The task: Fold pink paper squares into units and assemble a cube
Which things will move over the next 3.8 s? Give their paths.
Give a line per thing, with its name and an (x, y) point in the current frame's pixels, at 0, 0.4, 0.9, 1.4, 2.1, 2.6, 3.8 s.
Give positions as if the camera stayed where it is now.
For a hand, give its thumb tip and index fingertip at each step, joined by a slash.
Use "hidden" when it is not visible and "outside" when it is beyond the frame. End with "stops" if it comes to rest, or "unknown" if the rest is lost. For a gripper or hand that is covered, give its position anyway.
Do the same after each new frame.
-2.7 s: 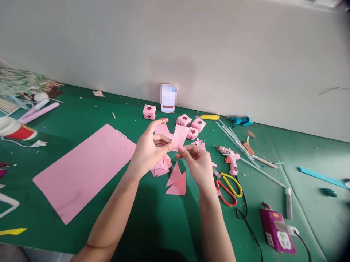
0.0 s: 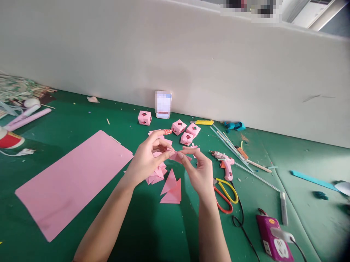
left hand: (175, 150)/(171, 134) (176, 153)/(172, 136) (172, 148)/(163, 128) (178, 152)/(169, 132) (180, 155)/(172, 136) (178, 151)/(171, 135) (175, 150)/(166, 132)

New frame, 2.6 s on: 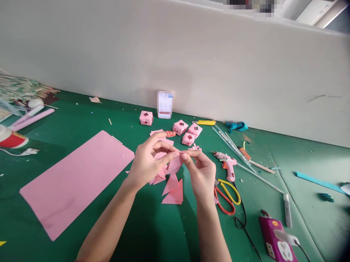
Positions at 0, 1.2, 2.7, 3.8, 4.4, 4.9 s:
pink origami paper square: (176, 162) (175, 158) (172, 156) (180, 159) (175, 154) (179, 158)
left hand: (180, 152)/(173, 136) (178, 151)/(168, 133) (177, 150)/(168, 130) (176, 152)/(167, 133) (170, 149)/(168, 135) (174, 150)/(167, 130)
right hand: (182, 154)/(181, 154) (178, 156)/(177, 155) (176, 157)/(175, 160) (189, 157)/(188, 159) unknown

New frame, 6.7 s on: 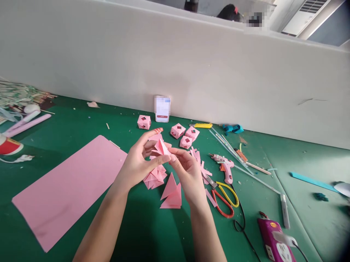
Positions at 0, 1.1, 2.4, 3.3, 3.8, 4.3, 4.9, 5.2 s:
pink origami paper square: (161, 149) (164, 148) (169, 158) (178, 151) (179, 155) (177, 157) stops
left hand: (170, 157)/(161, 131) (168, 152)/(159, 132) (172, 155)/(164, 137) (175, 157)/(168, 137) (175, 156)/(167, 138) (179, 163)/(171, 139) stops
right hand: (170, 155)/(168, 150) (169, 158)/(166, 150) (164, 170)/(166, 151) (177, 153)/(172, 154) (180, 153)/(178, 154) (178, 156)/(177, 158) (175, 156)/(174, 155) (175, 156)/(174, 156)

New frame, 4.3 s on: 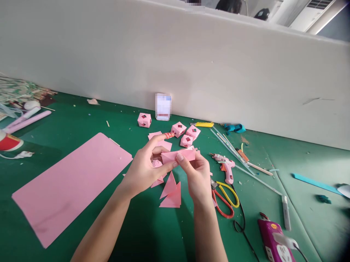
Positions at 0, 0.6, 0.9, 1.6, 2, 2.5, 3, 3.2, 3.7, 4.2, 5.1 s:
pink origami paper square: (178, 156) (176, 156) (176, 156) (173, 150) (174, 150) (175, 150) (176, 154) (176, 159) (175, 159) (175, 148) (174, 148)
left hand: (179, 162)/(172, 138) (179, 161)/(172, 137) (178, 161)/(171, 137) (178, 159)/(166, 132) (179, 157)/(167, 132) (181, 155)/(169, 133) (183, 162)/(172, 137) (185, 164)/(178, 143) (184, 164)/(179, 145) (177, 156)/(166, 133) (173, 150)/(157, 125)
right hand: (178, 155)/(177, 157) (175, 155)/(174, 154) (175, 155)/(174, 155) (174, 156)/(173, 153) (178, 155)/(179, 159) (185, 150)/(182, 159) (185, 151)/(181, 150) (187, 151)/(184, 153) (184, 152)/(179, 152) (181, 153)/(183, 153) (179, 154)/(181, 154)

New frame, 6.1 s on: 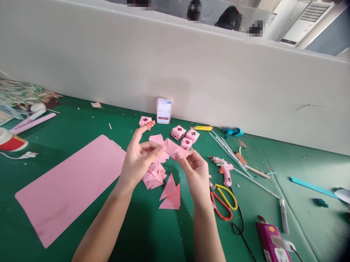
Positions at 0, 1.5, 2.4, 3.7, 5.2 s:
pink origami paper square: (173, 149) (167, 148) (170, 150) (170, 151) (165, 154)
left hand: (165, 145)/(151, 124) (173, 152)/(159, 128) (173, 153)/(158, 128) (170, 155)/(161, 128) (167, 151)/(157, 128)
right hand: (179, 153)/(177, 156) (176, 155)/(176, 148) (180, 153)/(177, 148) (184, 151)/(181, 149) (173, 162)/(174, 158)

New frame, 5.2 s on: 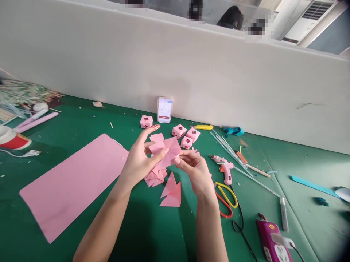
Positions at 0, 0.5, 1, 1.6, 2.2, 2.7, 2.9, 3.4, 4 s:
right hand: (174, 160)/(175, 156) (173, 158)/(174, 159) (173, 158)/(175, 160) (177, 155)/(177, 156) (178, 154)/(177, 157) (171, 157)/(171, 165) (169, 159)/(170, 165) (165, 164)/(167, 168) (176, 154)/(173, 158)

